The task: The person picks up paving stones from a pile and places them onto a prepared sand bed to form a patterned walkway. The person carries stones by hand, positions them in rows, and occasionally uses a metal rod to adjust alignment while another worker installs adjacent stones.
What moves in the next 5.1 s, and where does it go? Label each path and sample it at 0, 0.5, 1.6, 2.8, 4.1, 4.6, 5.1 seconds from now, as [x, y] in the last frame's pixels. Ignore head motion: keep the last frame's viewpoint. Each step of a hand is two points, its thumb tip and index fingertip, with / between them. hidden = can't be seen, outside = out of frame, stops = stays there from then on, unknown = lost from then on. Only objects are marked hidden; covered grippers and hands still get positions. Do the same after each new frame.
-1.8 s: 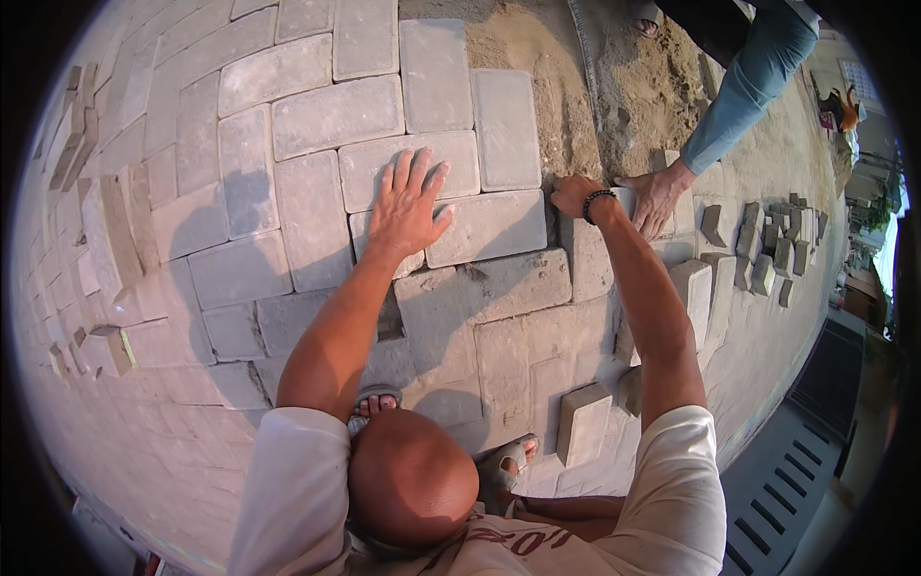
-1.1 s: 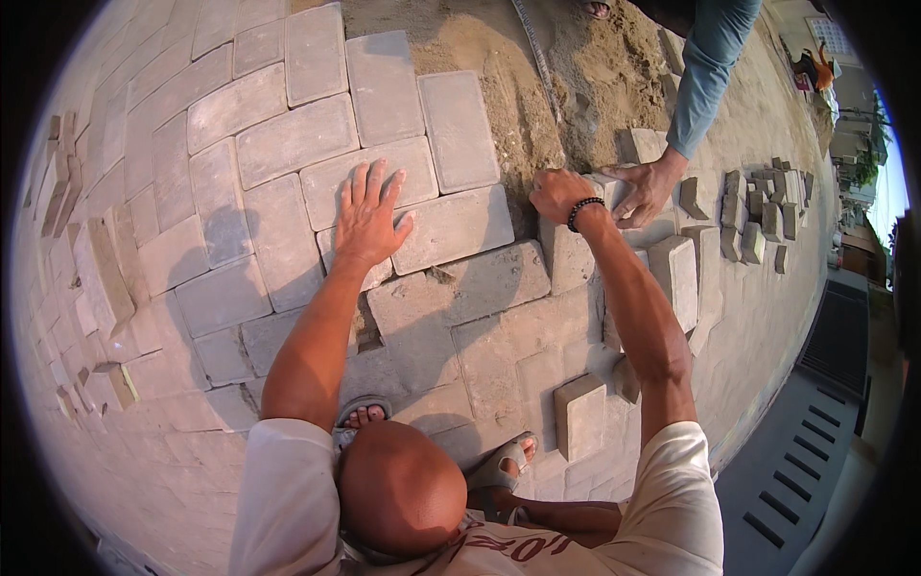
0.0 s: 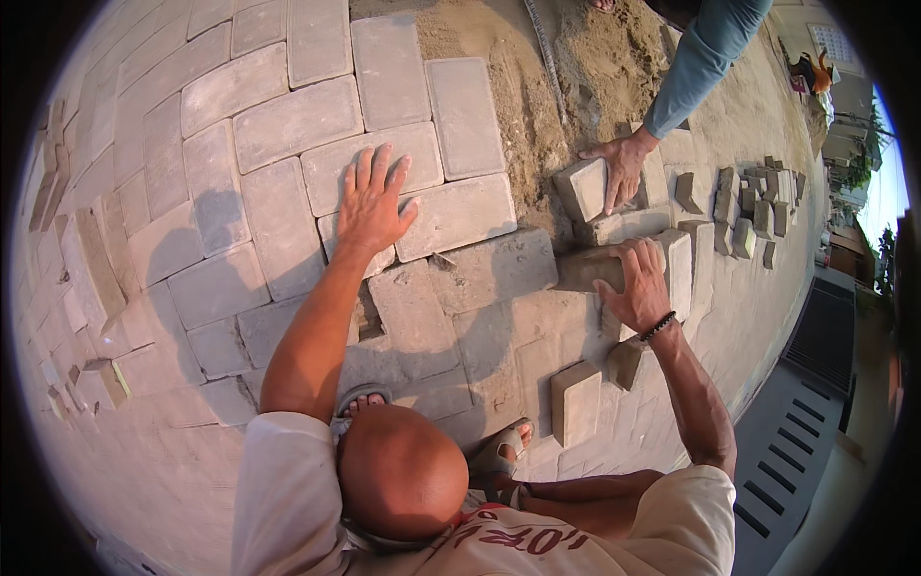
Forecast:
gray rectangular paving stone: [596, 269] [604, 318] [597, 401] [601, 393] stops
gray rectangular paving stone: [494, 269] [494, 269] [494, 269] hidden [525, 344] [499, 385] [516, 384]
left hand: [413, 199]/[404, 155] [411, 195]/[404, 152] [405, 192]/[403, 150] [503, 318]/[533, 270] [552, 345]/[558, 297] [521, 380]/[497, 325] [518, 374]/[524, 329]
right hand: [613, 281]/[618, 248] [635, 358]/[652, 312] [602, 429]/[622, 412] [575, 418]/[617, 391] stops

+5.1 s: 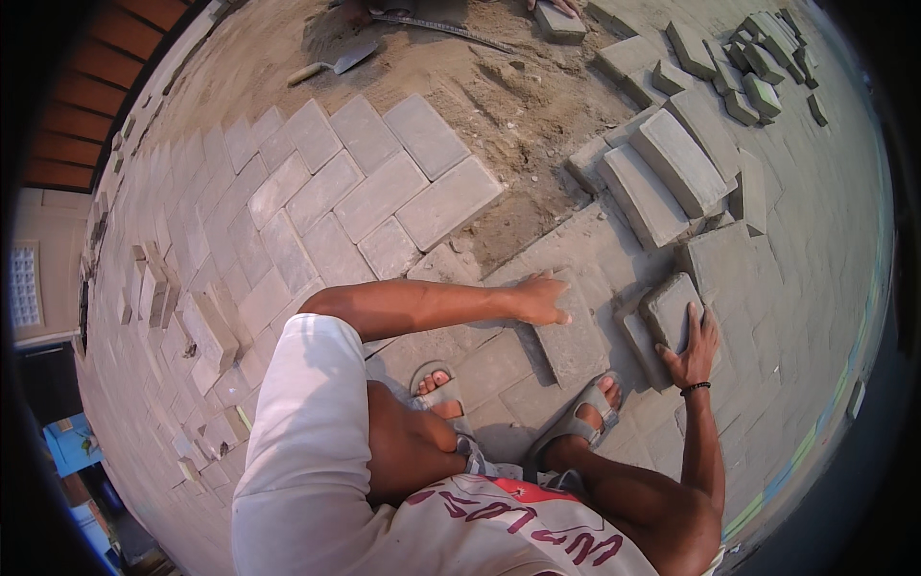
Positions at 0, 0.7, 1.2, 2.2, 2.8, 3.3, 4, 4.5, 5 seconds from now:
gray rectangular paving stone: [673, 312] [673, 312] [673, 312] [667, 315] [688, 479] outside [876, 342] [811, 212] [741, 183]
left hand: [563, 317]/[560, 275] [474, 254]/[472, 253] [549, 166]/[536, 152] [561, 202]/[563, 182] [195, 474]/[187, 453] [473, 558]/[443, 494] [812, 405]/[783, 401] unknown
right hand: [661, 349]/[694, 304] [660, 352]/[695, 306] [658, 352]/[694, 308] [654, 354]/[687, 306] [691, 490]/[717, 432] outside/[762, 567] unknown

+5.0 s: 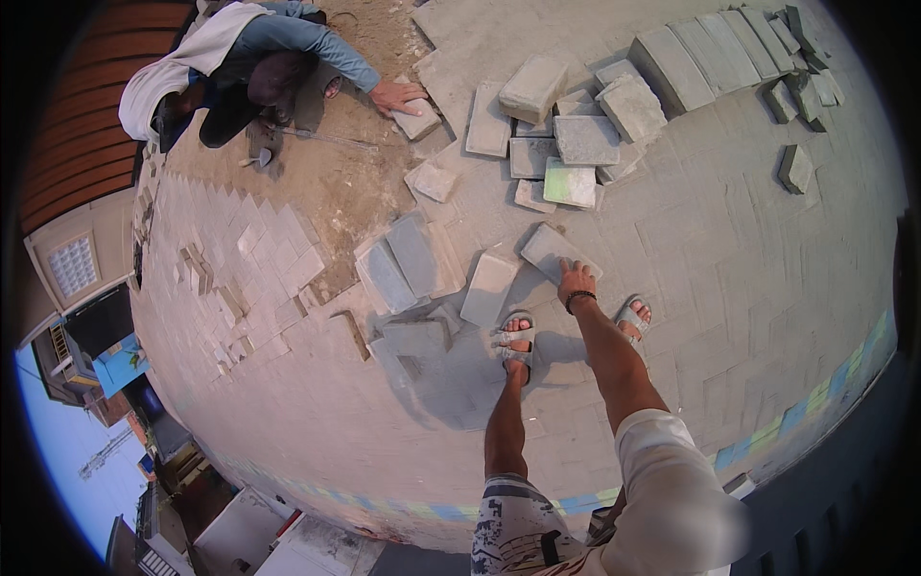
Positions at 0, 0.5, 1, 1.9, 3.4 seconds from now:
left hand: [426, 572]/[428, 571] [463, 526]/[461, 518] [557, 367]/[553, 361] [787, 84]/[776, 92] outside
right hand: [566, 280]/[563, 258] [743, 437]/[745, 436] [791, 423]/[786, 422] [888, 242]/[880, 241] unknown

